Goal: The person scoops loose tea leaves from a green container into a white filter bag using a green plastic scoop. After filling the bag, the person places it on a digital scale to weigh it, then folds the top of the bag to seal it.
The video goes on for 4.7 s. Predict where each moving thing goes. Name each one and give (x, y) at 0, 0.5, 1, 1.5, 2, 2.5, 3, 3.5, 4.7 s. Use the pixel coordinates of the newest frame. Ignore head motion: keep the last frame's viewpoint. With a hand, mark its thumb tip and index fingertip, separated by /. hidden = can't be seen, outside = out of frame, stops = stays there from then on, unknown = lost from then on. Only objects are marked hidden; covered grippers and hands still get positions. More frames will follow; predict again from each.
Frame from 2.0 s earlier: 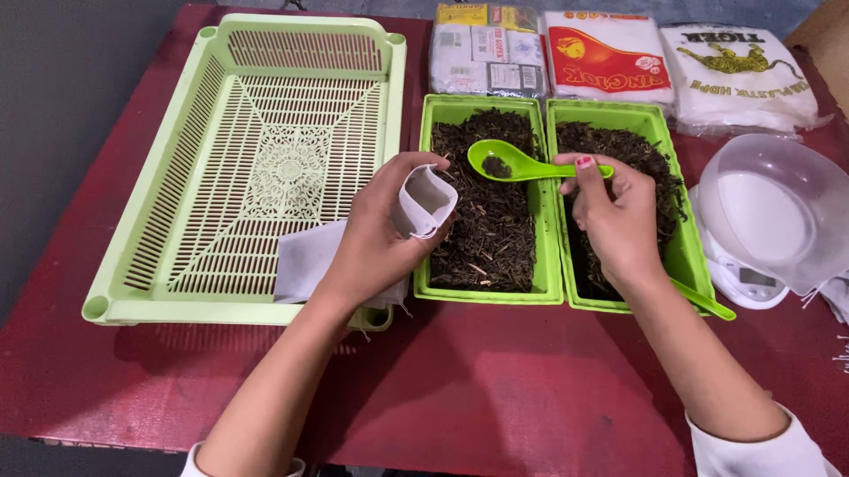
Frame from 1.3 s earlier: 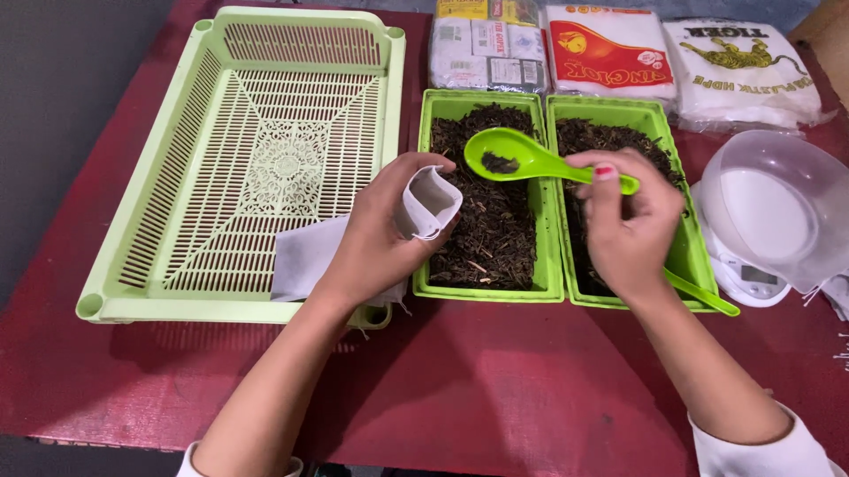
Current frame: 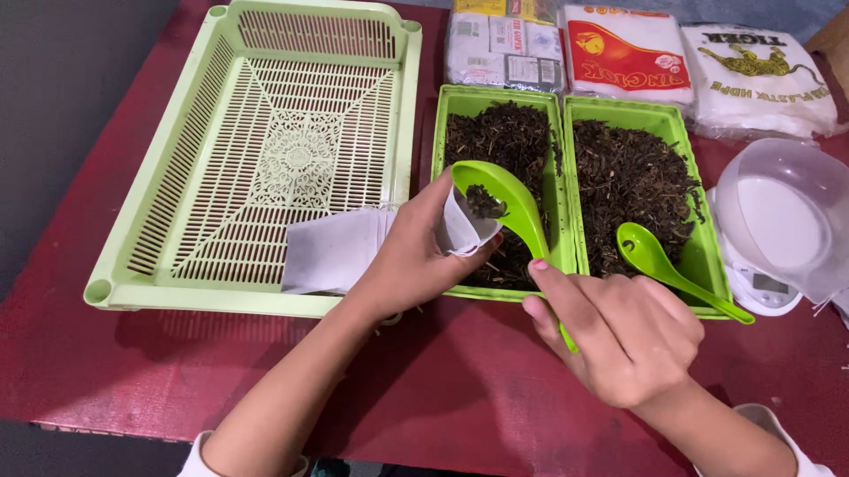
green plastic scoop: (520, 219) (551, 173) (531, 177) (528, 180) (527, 183) (524, 177) (533, 183) (544, 185) (574, 186)
white filter bag: (463, 228) (459, 209) (419, 183) (422, 186) (431, 190) (438, 195) (443, 199) (446, 199) (468, 223)
left hand: (500, 233)/(494, 188) (490, 227)/(483, 179) (444, 191)/(434, 138) (441, 198)/(436, 144) (455, 197)/(449, 152) (457, 204)/(455, 156) (460, 209)/(461, 162) (462, 212)/(463, 167) (484, 245)/(499, 188)
right hand: (534, 291)/(539, 264) (584, 240)/(588, 210) (554, 193)/(549, 186) (554, 198)/(544, 194) (544, 202)/(541, 200) (526, 214)/(516, 188) (570, 182)/(546, 176) (599, 163)/(570, 174) (667, 165)/(611, 179)

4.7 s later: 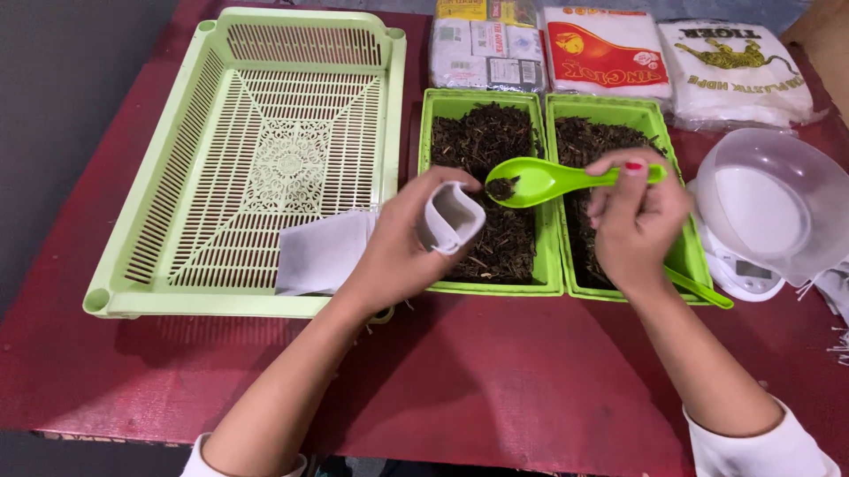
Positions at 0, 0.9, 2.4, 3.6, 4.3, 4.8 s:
green plastic scoop: (550, 180) (558, 216) (535, 146) (498, 169) stops
white filter bag: (450, 220) (468, 237) (425, 206) (627, 140) (615, 172) (591, 185)
left hand: (466, 241)/(477, 185) (474, 260)/(486, 212) (460, 218)/(464, 159) (580, 205)/(580, 127) (580, 205)/(584, 195) (609, 215)/(594, 202)
right hand: (636, 157)/(587, 173) (632, 239)/(590, 226) (555, 176)/(542, 165) (610, 187)/(628, 157) (628, 194)/(629, 177) (606, 215)/(616, 186)

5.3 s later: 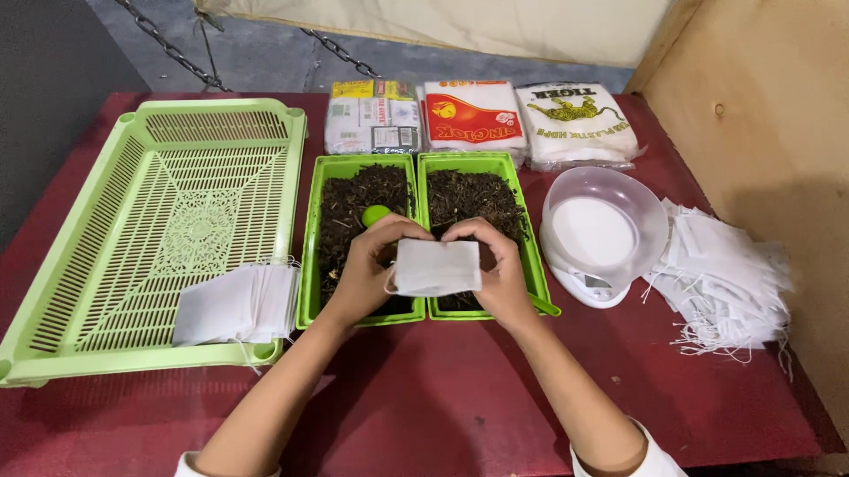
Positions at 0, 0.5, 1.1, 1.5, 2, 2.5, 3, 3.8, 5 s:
white filter bag: (436, 266) (424, 270) (440, 279) (439, 273) (454, 273) (475, 248) (593, 196) (603, 206) (604, 206)
left hand: (429, 259)/(431, 238) (430, 256)/(428, 238) (429, 267)/(423, 243) (425, 271)/(425, 248) (416, 279)/(434, 255) (446, 282)/(445, 252) (440, 268)/(451, 243) (439, 268)/(447, 255) (431, 254)/(439, 255)
right hand: (440, 256)/(445, 238) (433, 263)/(437, 239) (433, 269)/(439, 248) (437, 260)/(440, 247) (464, 279)/(450, 255) (492, 254)/(503, 239) (612, 197)/(619, 206) (643, 184)/(655, 180) (801, 220)/(781, 218)

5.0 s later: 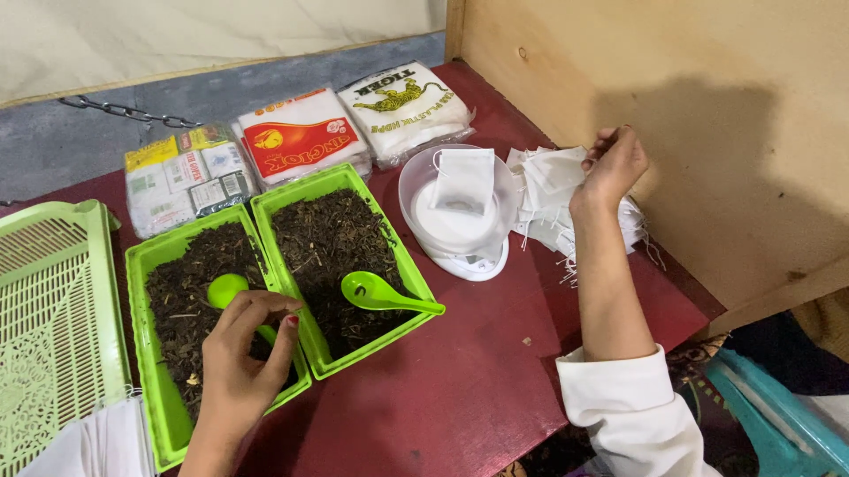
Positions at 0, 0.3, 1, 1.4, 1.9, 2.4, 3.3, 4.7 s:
white filter bag: (463, 180) (463, 180) (466, 179) (468, 175) (371, 206) (73, 327) outside (114, 397)
white filter bag: (60, 450) (60, 450) (60, 450) (60, 450) (60, 450) (60, 450) (73, 471) (112, 345)
left hand: (290, 315)/(300, 311) (289, 314)/(300, 310) (291, 313)/(302, 311) (292, 312)/(305, 305) (291, 312)/(242, 268) (45, 338)/outside outside (63, 407)/(43, 403)
right hand: (619, 133)/(605, 136) (603, 124)/(590, 130) (497, 150)/(482, 161) (498, 146)/(491, 152) (374, 202)/(350, 191) (11, 319)/outside outside (50, 374)/(21, 380)

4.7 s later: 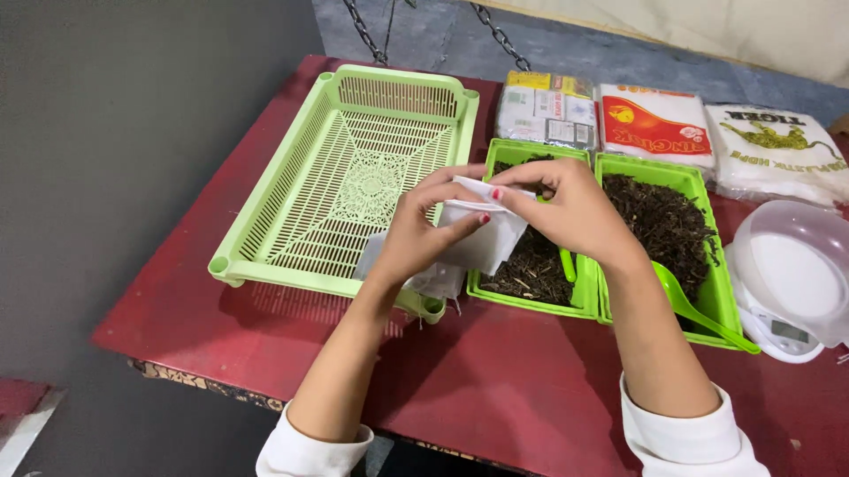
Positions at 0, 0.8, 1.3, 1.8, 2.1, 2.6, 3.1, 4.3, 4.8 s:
white filter bag: (480, 232) (482, 228) (501, 236) (499, 237) (497, 239) (491, 238) (382, 154) (398, 165) (424, 180)
white filter bag: (495, 199) (508, 185) (533, 197) (521, 208) (514, 210) (509, 221) hidden hidden hidden
white filter bag: hidden hidden hidden hidden hidden hidden (397, 253) (427, 245) (525, 219)
left hand: (490, 218)/(487, 208) (489, 214)/(482, 198) (504, 227)/(502, 217) (502, 219)/(503, 211) (504, 221)/(500, 212) (496, 223)/(494, 185) (375, 149)/(364, 138) (393, 154)/(375, 138) (418, 170)/(408, 158)
right hand: (501, 193)/(485, 186) (551, 190)/(513, 179) (542, 178)/(542, 172) (506, 197)/(497, 198) (508, 199)/(499, 208) (500, 212)/(492, 211) (450, 250)/(431, 242) (459, 214)/(439, 209) (549, 183)/(530, 161)

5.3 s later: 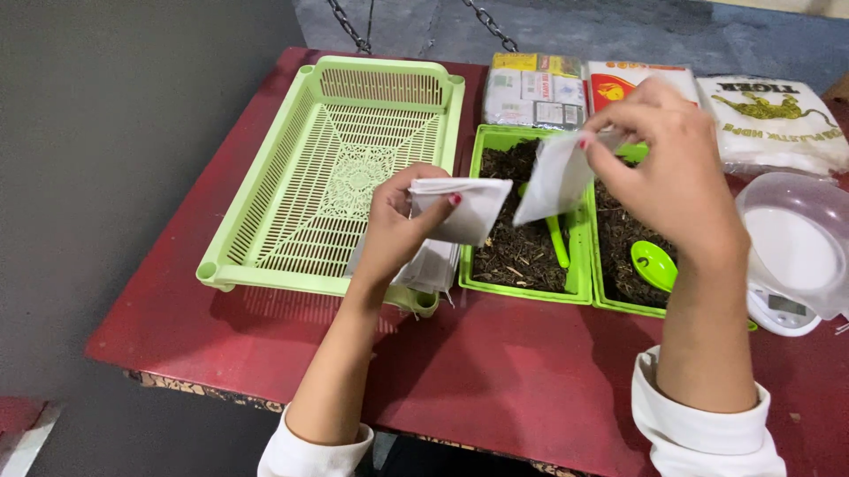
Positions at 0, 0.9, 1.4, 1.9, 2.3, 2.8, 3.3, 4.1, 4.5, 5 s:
white filter bag: (462, 209) (475, 228) (476, 223) (377, 155) (353, 152) (355, 155) (350, 153) (359, 157) (467, 221) (600, 241)
white filter bag: (557, 176) (493, 205) (486, 208) hidden hidden hidden hidden hidden hidden hidden
small bunch of white filter bags: hidden hidden hidden (390, 252) (390, 252) (389, 258) (391, 261) (443, 225) (662, 191) (684, 193)
left hand: (455, 198)/(449, 188) (482, 217)/(485, 209) (477, 206)/(450, 175) (364, 146)/(348, 133) (336, 140)/(327, 132) (342, 144)/(327, 129) (338, 144)/(325, 132) (347, 148)/(331, 138) (454, 200)/(452, 191) (602, 227)/(607, 211)
right hand: (589, 141)/(584, 136) (498, 198)/(489, 200) (493, 200)/(486, 192) (468, 181)/(461, 135) (423, 259)/(411, 257) (425, 265)/(414, 262) (416, 258)/(407, 255) (461, 181)/(450, 170) (648, 170)/(648, 161) (651, 172)/(655, 172)

